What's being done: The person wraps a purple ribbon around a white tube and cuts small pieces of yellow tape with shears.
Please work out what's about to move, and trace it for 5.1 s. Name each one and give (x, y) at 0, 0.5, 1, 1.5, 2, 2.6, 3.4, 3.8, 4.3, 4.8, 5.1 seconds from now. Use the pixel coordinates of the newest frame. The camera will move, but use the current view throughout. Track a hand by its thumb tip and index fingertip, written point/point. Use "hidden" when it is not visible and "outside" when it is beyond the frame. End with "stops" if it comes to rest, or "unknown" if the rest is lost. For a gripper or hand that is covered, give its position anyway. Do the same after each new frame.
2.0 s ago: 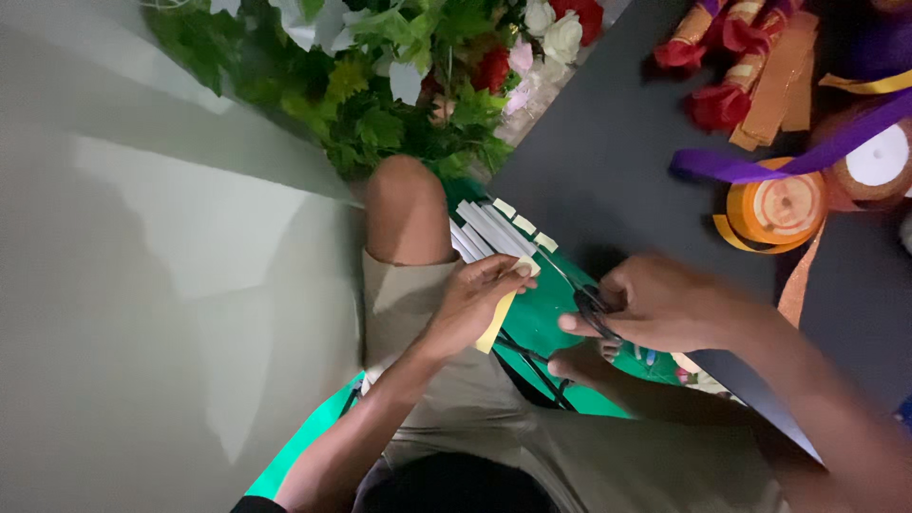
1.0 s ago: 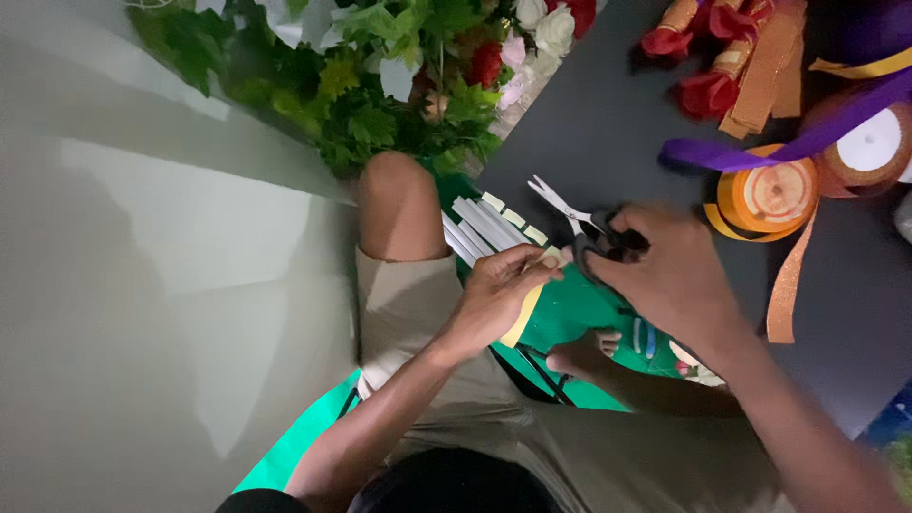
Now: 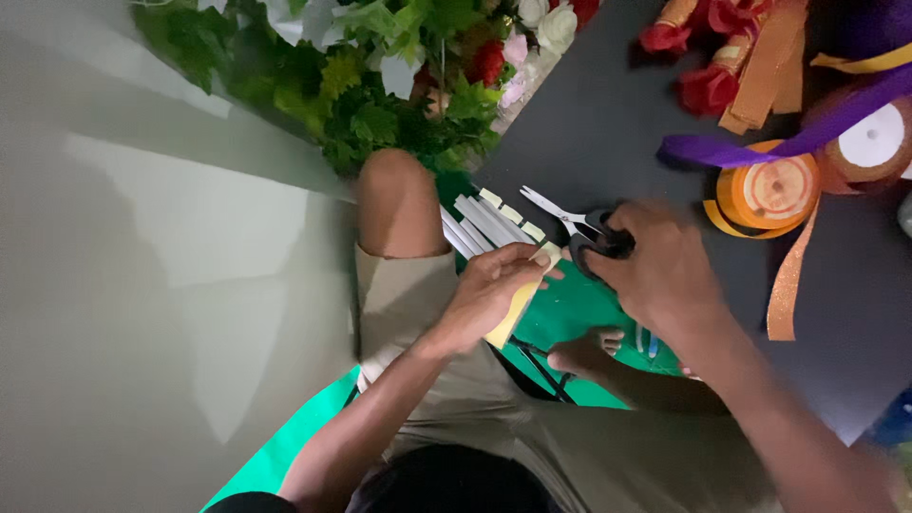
black-handled scissors: (577, 228) (618, 296) (608, 313) (594, 302) (596, 301) (592, 307) (606, 243) (595, 237) (609, 247) (647, 284) (633, 339)
yellow tape roll: (517, 302) (517, 304) (520, 303) (518, 304) (519, 303) (507, 316) (544, 319) stops
left hand: (551, 259)/(556, 258) (549, 260)/(545, 275) (550, 256)/(543, 277) (550, 257)/(553, 269) (550, 256)/(554, 270) (534, 280)/(534, 286) (574, 282)/(578, 283) (573, 280)/(580, 281) (571, 282)/(578, 276) (570, 280)/(573, 293) (572, 276)/(575, 295)
right hand: (579, 237)/(613, 211) (592, 321)/(660, 327) (575, 316)/(644, 360) (562, 311)/(642, 351) (571, 314)/(627, 352) (566, 329)/(646, 338) (605, 258)/(634, 261) (595, 246)/(629, 234) (608, 258)/(641, 233) (618, 320)/(665, 330) (607, 350)/(685, 378)

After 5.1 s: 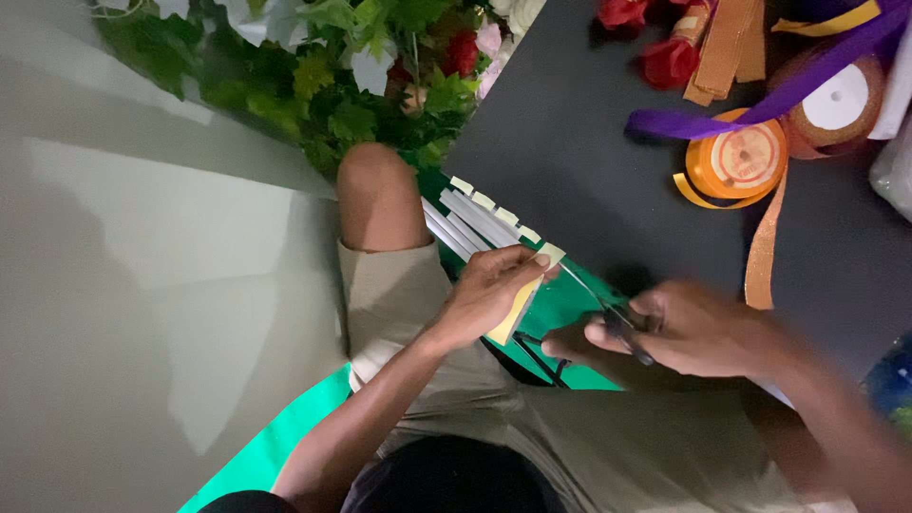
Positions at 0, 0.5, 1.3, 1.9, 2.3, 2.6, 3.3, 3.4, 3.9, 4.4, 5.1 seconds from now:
black-handled scissors: (610, 316) (599, 298) (597, 295) (597, 303) (613, 291) (617, 245) (600, 239) (600, 239) (605, 240) (640, 323) (617, 309)
yellow tape roll: (517, 302) (518, 304) (517, 304) (510, 313) (531, 318) (544, 313) stops
left hand: (547, 259)/(553, 278) (548, 261)/(555, 280) (551, 259)/(555, 279) (539, 274)/(545, 284) (558, 287)/(566, 296) (573, 279)/(561, 296) (563, 276)/(572, 283) (568, 280)/(576, 282) (563, 278)/(567, 282) (571, 269)/(575, 293) (570, 271)/(575, 288)
right hand: (585, 330)/(662, 351) (573, 317)/(648, 338) (579, 316)/(648, 333) (572, 331)/(659, 318) (606, 311)/(642, 310) (597, 268)/(662, 287) (598, 258)/(626, 241) (600, 256)/(627, 237) (606, 253)/(628, 243) (616, 346)/(698, 359) (589, 326)/(679, 336)

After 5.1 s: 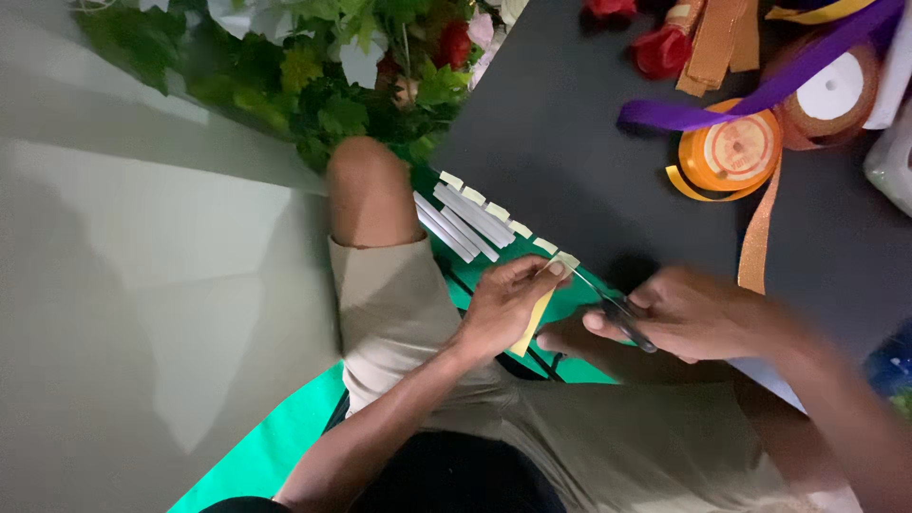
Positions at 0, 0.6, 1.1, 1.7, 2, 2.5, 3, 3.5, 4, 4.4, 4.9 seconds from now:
black-handled scissors: (610, 304) (610, 303) (610, 316) (636, 252) (608, 244) (607, 242) (613, 245) (652, 323) (644, 330) (635, 325) (631, 322)
yellow tape roll: (536, 311) (535, 310) (520, 320) (562, 317) (561, 317) (564, 321) (559, 321) stops
left hand: (562, 266)/(568, 282) (561, 265)/(567, 283) (548, 279)/(547, 303) (589, 279)/(584, 301) (592, 274)/(586, 304) (591, 279)/(557, 308) (583, 281)/(586, 294) (581, 279)/(576, 304) (584, 280)/(593, 298) stops
right hand: (581, 321)/(671, 330) (591, 323)/(665, 333) (591, 346)/(674, 332) (612, 272)/(679, 300) (605, 271)/(652, 273) (609, 269)/(652, 273) (606, 273)/(655, 273) (633, 356)/(698, 375) (610, 347)/(698, 362) (613, 344)/(695, 360) (603, 338)/(690, 352)

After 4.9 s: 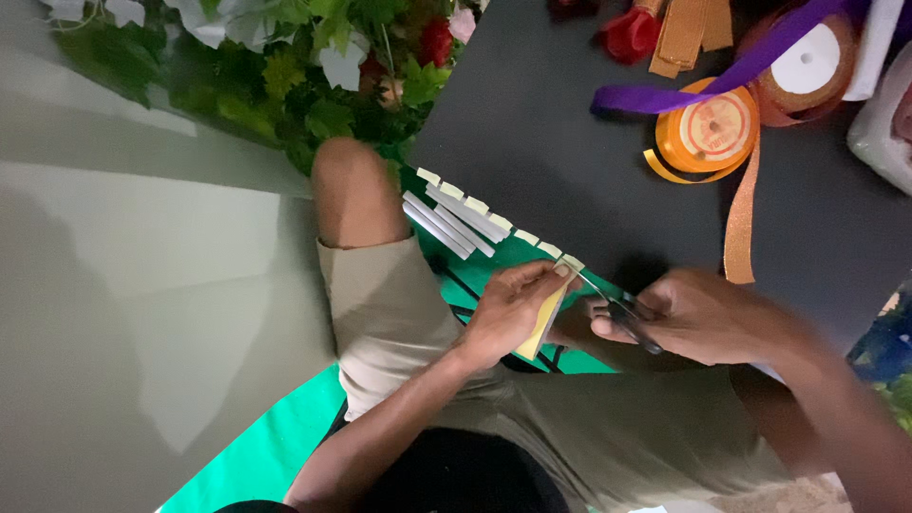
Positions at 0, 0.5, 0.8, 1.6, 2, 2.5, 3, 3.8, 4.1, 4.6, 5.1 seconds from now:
black-handled scissors: (616, 309) (617, 305) (616, 303) (652, 268) (629, 250) (611, 247) (617, 248) (662, 334) (653, 337) (644, 321) (643, 321)
yellow tape roll: (543, 313) (542, 313) (538, 318) (574, 324) (572, 323) (570, 322) (564, 326) stops
left hand: (567, 272)/(579, 290) (567, 271)/(579, 286) (563, 274)/(574, 295) (597, 284)/(608, 303) (599, 279)/(560, 308) (594, 280)/(568, 305) (590, 287)/(589, 314) (592, 285)/(597, 308) stops
right hand: (588, 327)/(675, 337) (591, 322)/(676, 339) (593, 327)/(676, 335) (629, 290)/(696, 323) (620, 276)/(684, 289) (614, 272)/(651, 271) (620, 275)/(670, 282) (634, 363)/(700, 383) (628, 357)/(717, 360) (617, 339)/(710, 353) (617, 335)/(706, 346)

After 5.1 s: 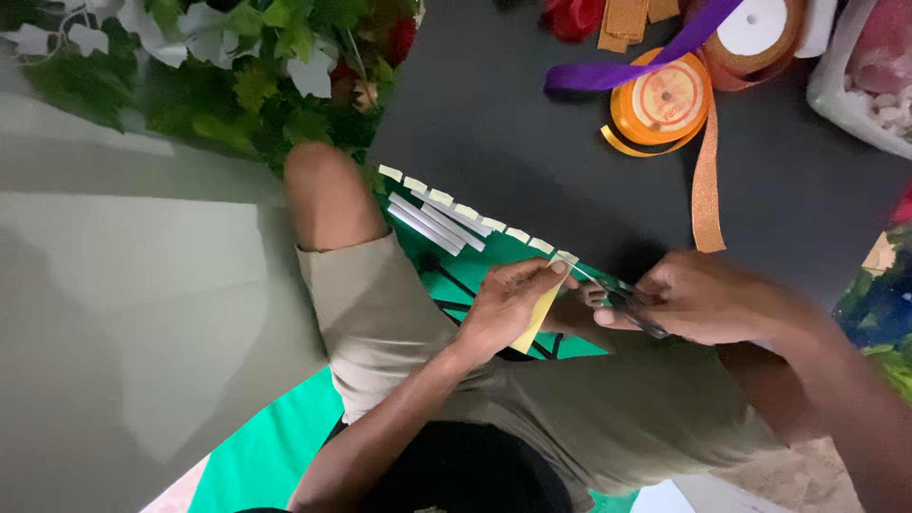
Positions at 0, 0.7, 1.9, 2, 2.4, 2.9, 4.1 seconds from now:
black-handled scissors: (617, 296) (619, 300) (607, 306) (606, 316) (650, 324) (759, 277) (765, 196)
yellow tape roll: (537, 308) (533, 313) (517, 309) (518, 313) (532, 305) (544, 297) (452, 36)
small yellow tape piece: (567, 256) (567, 256) (559, 294) (560, 296) (555, 266) (554, 254) (558, 255)
left hand: (563, 264)/(576, 289) (557, 273)/(568, 295) (557, 287)/(547, 298) (556, 289)/(544, 302) (554, 270)/(552, 267) (561, 254)/(554, 260) (470, 31)/(473, 4)
right hand: (592, 313)/(680, 316) (599, 327)/(686, 314) (612, 364)/(672, 325) (608, 375)/(666, 332) (648, 374)/(717, 353) (734, 320)/(800, 316) (788, 190)/(825, 210)

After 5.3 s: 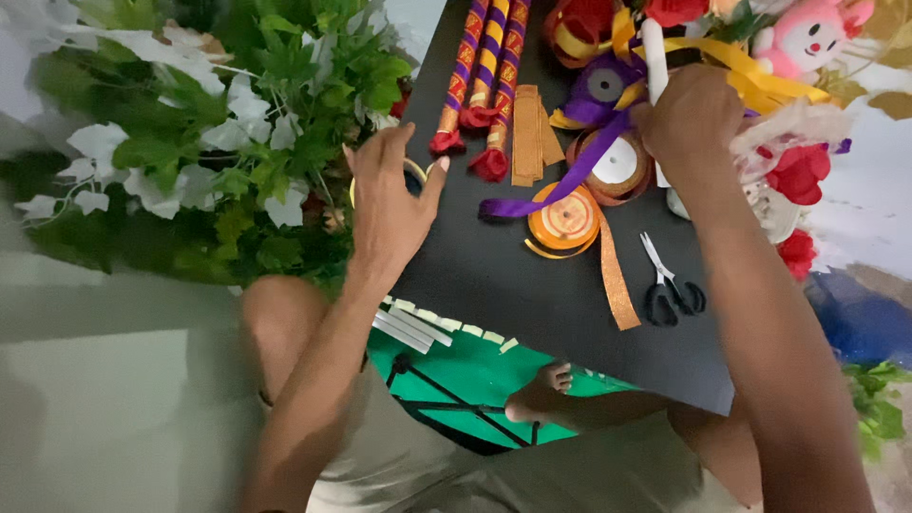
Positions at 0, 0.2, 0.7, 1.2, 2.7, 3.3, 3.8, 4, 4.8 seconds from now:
white tube: (658, 97) (663, 109) (647, 198) (553, 286) (575, 265) (500, 205) (580, 269) (587, 271) (572, 267)
purple ribbon: (581, 168) (581, 168) (581, 168) (581, 168) (644, 247) (611, 289) (585, 326) stops
left hand: (441, 164)/(415, 128) (438, 163)/(417, 129) (628, 228)/(605, 157) (567, 236)/(612, 266) (595, 219)/(592, 271) (506, 131)/(540, 186) (608, 231)/(595, 274) (617, 235)/(616, 272) (627, 236)/(592, 287)
right hand: (640, 112)/(675, 106) (645, 123)/(686, 116) (605, 244)/(646, 253) (640, 268)/(670, 233) (644, 258)/(652, 271) (641, 396)/(635, 383) (655, 268)/(659, 232) (652, 258)/(647, 261) (637, 244)/(638, 268)

